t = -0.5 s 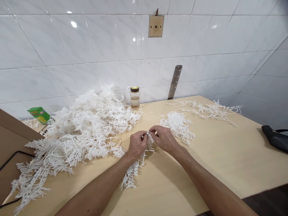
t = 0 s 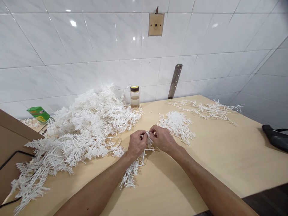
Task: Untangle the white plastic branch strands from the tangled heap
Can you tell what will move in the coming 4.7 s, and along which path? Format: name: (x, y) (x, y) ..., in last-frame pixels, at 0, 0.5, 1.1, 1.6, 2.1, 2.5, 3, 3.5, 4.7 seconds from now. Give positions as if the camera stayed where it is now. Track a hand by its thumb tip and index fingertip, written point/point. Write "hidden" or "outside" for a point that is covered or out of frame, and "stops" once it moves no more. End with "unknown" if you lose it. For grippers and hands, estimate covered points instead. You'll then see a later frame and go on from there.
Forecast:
left hand: (146, 135)/(149, 137) (146, 134)/(148, 135) (146, 136)/(150, 139) (146, 136)/(150, 138) (145, 135)/(148, 138) (146, 135)/(148, 139) (146, 138)/(148, 141) (146, 137)/(149, 140) (144, 129)/(144, 129)
right hand: (152, 134)/(151, 135) (159, 128)/(156, 128) (152, 133)/(149, 134) (152, 133)/(150, 135) (158, 126)/(157, 128) (151, 133)/(150, 135) (158, 131)/(155, 131) (150, 132)/(151, 136) (169, 128)/(164, 127)

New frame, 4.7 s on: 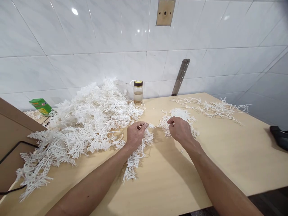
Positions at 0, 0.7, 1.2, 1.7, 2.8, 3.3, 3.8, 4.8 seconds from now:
left hand: (147, 125)/(147, 125) (152, 127)/(151, 127) (152, 126)/(149, 129) (149, 125)/(146, 129) (151, 128)/(150, 132) (151, 129)/(150, 133) stops
right hand: (172, 125)/(168, 124) (155, 125)/(155, 128) (155, 125)/(154, 128) (153, 130)/(153, 133) (155, 125)/(154, 127) (157, 126)/(156, 129) (154, 125)/(153, 125) (174, 121)/(170, 118)

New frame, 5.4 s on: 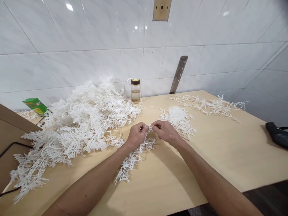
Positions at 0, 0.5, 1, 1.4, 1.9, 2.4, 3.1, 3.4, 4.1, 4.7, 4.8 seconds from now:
white plastic branch strand: (134, 156) (133, 157) (133, 159) (134, 158) (133, 157) (134, 157) (132, 159) (132, 159) (132, 161) stops
right hand: (153, 127)/(152, 130) (168, 119)/(167, 119) (151, 128)/(150, 131) (156, 125)/(154, 127) (150, 128)/(150, 131) (152, 124)/(153, 126) (153, 127)/(153, 126) (151, 128)/(152, 127) (151, 129)/(151, 130) (151, 128)/(153, 132) (151, 129)/(153, 132)

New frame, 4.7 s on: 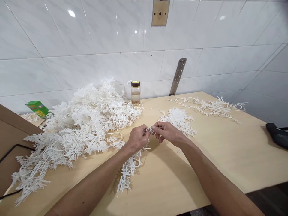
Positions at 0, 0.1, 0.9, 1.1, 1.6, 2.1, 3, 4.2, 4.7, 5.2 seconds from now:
right hand: (151, 129)/(153, 133) (151, 130)/(153, 133) (155, 132)/(152, 133) (155, 131)/(152, 134) (154, 131)/(153, 133) (167, 122)/(165, 123) (152, 131)/(151, 132) (148, 131)/(150, 133) stops

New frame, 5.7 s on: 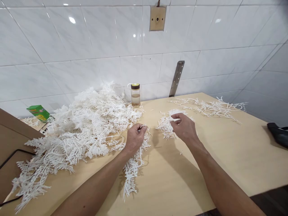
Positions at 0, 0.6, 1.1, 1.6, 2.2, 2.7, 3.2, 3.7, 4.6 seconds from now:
white plastic branch strand: (135, 164) (135, 165) (137, 159) (140, 160) (138, 162) (148, 156) (151, 163) stops
left hand: (146, 127)/(145, 131) (147, 130)/(143, 135) (141, 122)/(141, 128) (147, 123)/(147, 127) (152, 126)/(149, 134) (153, 130)/(149, 137) (150, 130)/(147, 134) (149, 128)/(145, 130) (149, 130)/(144, 133)
right hand: (169, 122)/(170, 119) (150, 132)/(150, 135) (165, 123)/(165, 122) (148, 136)/(147, 136) (157, 122)/(158, 124) (153, 127)/(154, 125) (150, 130)/(153, 132) stops

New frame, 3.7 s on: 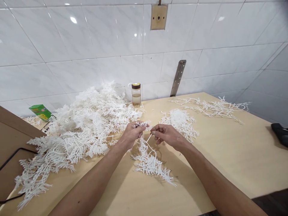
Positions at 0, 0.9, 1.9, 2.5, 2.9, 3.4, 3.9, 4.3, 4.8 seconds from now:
left hand: (150, 127)/(146, 130) (150, 129)/(144, 132) (150, 132)/(144, 135) (147, 131)/(147, 133) (143, 131)/(146, 130) (145, 132)/(148, 131) (143, 133)/(150, 131) (144, 130)/(150, 127) (146, 137)/(152, 124)
right hand: (153, 131)/(153, 132) (152, 129)/(152, 133) (153, 131)/(152, 132) (156, 131)/(156, 134) (159, 125)/(159, 128) (150, 132)/(150, 132) (161, 128)/(159, 129) (153, 127)/(154, 134) (151, 129)/(153, 133)

